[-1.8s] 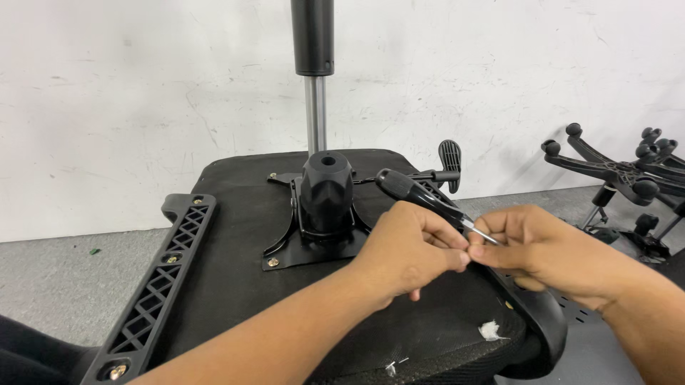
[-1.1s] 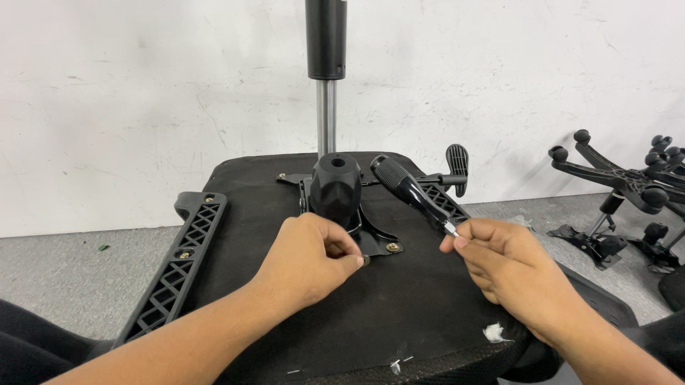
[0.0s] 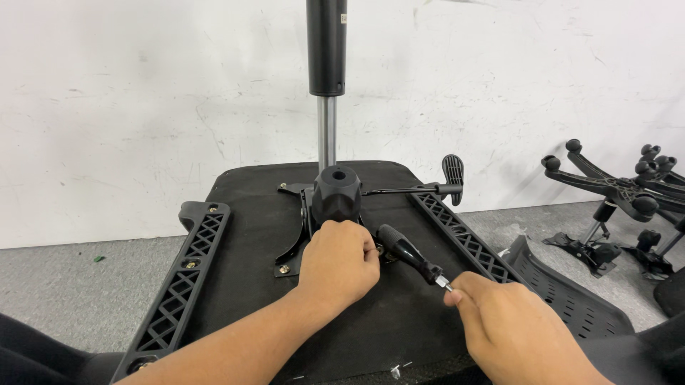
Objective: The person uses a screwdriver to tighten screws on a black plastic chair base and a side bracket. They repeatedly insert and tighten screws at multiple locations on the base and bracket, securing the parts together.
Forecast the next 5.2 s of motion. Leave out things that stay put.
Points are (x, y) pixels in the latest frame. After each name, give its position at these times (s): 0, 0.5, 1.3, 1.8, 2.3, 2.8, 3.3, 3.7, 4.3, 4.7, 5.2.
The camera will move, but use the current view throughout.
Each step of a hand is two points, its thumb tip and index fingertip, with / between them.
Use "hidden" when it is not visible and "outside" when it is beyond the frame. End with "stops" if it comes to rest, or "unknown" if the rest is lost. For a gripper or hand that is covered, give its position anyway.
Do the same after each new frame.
black-handled screwdriver: (432, 274) (435, 267) (436, 271) (439, 263) (443, 229) (419, 201) (411, 194) (406, 194) (408, 193) (403, 192) (410, 190)
flat metal washer: hidden hidden hidden hidden (371, 206) (341, 174) (340, 174) (339, 173) hidden hidden hidden
left hand: (370, 251)/(370, 260) (370, 251)/(374, 258) (376, 253)/(373, 264) (376, 251)/(377, 258) (366, 209)/(365, 220) (332, 176)/(335, 178) (337, 170)/(332, 175) (335, 171)/(336, 174) (345, 170)/(341, 183) stops
right hand: (455, 293)/(456, 297) (469, 299)/(459, 295) (458, 293)/(460, 290) (473, 293)/(465, 290) (467, 252)/(457, 266) (443, 218)/(437, 233) (434, 209)/(428, 223) (435, 211)/(429, 226) (437, 213)/(428, 226) (438, 213)/(428, 231) (436, 206)/(425, 224)

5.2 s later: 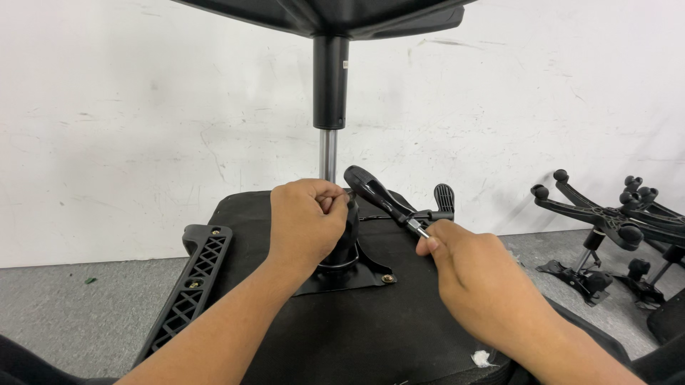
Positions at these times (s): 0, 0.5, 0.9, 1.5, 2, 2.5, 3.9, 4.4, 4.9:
black-handled screwdriver: (405, 217) (418, 196) (430, 172) (414, 207) (444, 151) (416, 189) (454, 138) (412, 198) (481, 126)
right hand: (428, 233)/(419, 248) (444, 228)/(438, 244) (454, 212)/(442, 228) (440, 233)/(431, 245) (460, 197)/(440, 209) (444, 228)/(434, 248) (483, 187)/(461, 201) (441, 222)/(432, 235) (489, 181)/(467, 200)

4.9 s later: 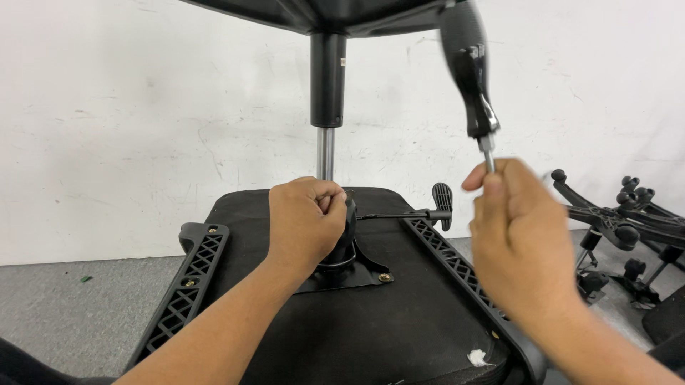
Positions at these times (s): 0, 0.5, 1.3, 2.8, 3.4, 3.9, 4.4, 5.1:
black-handled screwdriver: (482, 123) (404, 215) (429, 234) (415, 254) (308, 238) (214, 215) (204, 225) (117, 301)
flat metal washer: hidden hidden (384, 230) (387, 297) (264, 275) (161, 298) (146, 309) outside
left hand: (341, 196)/(337, 207) (340, 197)/(337, 205) (379, 228)/(374, 237) (386, 290)/(388, 292) (262, 265)/(259, 274) (147, 290)/(161, 287) (130, 300)/(141, 297) outside
right hand: (490, 178)/(467, 198) (433, 241)/(426, 263) (449, 261)/(427, 271) (427, 265)/(412, 280) (310, 261)/(301, 267) (187, 232)/(186, 238) (175, 243)/(173, 244) (109, 285)/(113, 285)

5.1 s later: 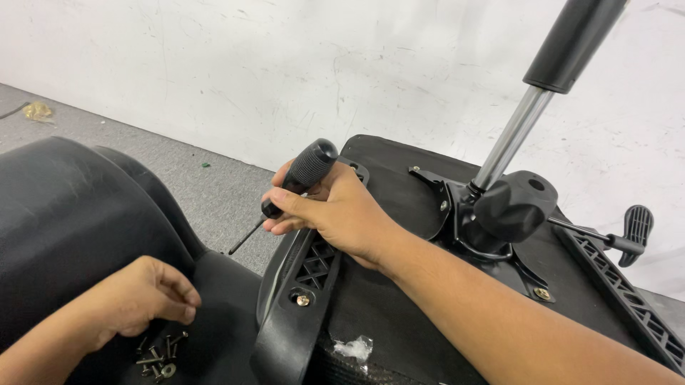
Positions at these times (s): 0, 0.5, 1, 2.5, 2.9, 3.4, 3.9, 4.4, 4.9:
black-handled screwdriver: (275, 206) (275, 208) (281, 210) (291, 210) (360, 211) (590, 231) outside outside outside
brass screw with washer: hidden hidden hidden hidden hidden hidden (627, 298) outside outside
left hand: (194, 315)/(193, 307) (173, 359)/(174, 342) (172, 379)/(179, 357) outside/(178, 375) (228, 297)/(223, 300) (457, 215)/(450, 200) (622, 288)/(618, 296) outside outside
right hand: (276, 189)/(272, 190) (280, 193)/(277, 190) (287, 192)/(284, 189) (302, 190)/(293, 189) (377, 192)/(367, 187) (618, 218)/(608, 209) outside outside outside

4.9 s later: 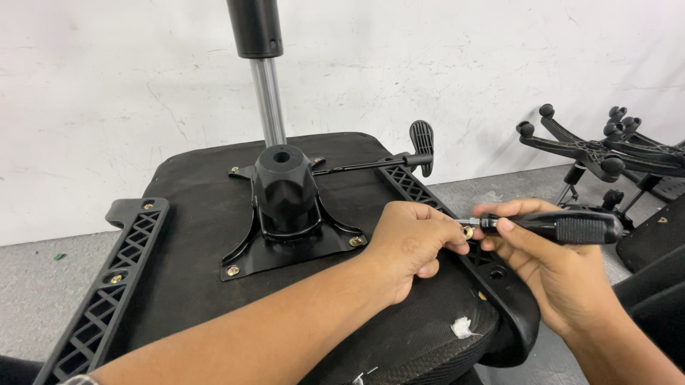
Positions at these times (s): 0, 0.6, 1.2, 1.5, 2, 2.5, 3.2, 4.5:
black-handled screwdriver: (492, 224) (558, 203) (530, 200) (508, 204) (562, 194) (579, 213) (575, 219) (581, 226)
brass screw with washer: (468, 231) (444, 221) (434, 220) (442, 224) (474, 227) (512, 275) (504, 280) (506, 286)
left hand: (460, 234)/(457, 235) (437, 219)/(433, 225) (432, 224)/(433, 215) (440, 228)/(439, 222) (451, 238)/(451, 226) (477, 261)/(478, 255) (524, 346)/(493, 265) (523, 380)/(492, 284)
right hand: (504, 221)/(499, 214) (590, 180)/(570, 178) (541, 179)/(531, 188) (510, 194)/(509, 194) (583, 170)/(571, 186) (582, 180)/(576, 193) (573, 181)/(563, 201) (580, 190)/(572, 217)

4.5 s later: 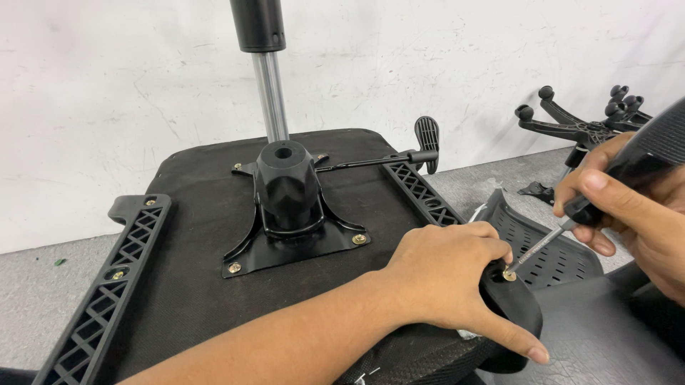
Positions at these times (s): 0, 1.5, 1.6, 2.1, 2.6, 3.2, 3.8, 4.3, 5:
black-handled screwdriver: (583, 210) (542, 220) (538, 218) (539, 219) (540, 222) (540, 223) (538, 221) (545, 211) (579, 185)
left hand: (528, 370)/(494, 273) (537, 365)/(496, 262) (538, 346)/(498, 261) (491, 277)/(489, 272) (500, 286)/(493, 275) (517, 308)/(495, 309) (508, 308)/(487, 306) (505, 306)/(486, 304) (502, 308)/(498, 294)
right hand: (580, 174)/(574, 201) (519, 239)/(529, 228) (509, 234)/(524, 224) (517, 207)/(538, 208) (518, 207)/(537, 209) (527, 209)/(537, 208) (517, 209)/(531, 204) (525, 179)/(541, 193) (575, 145)/(576, 166)

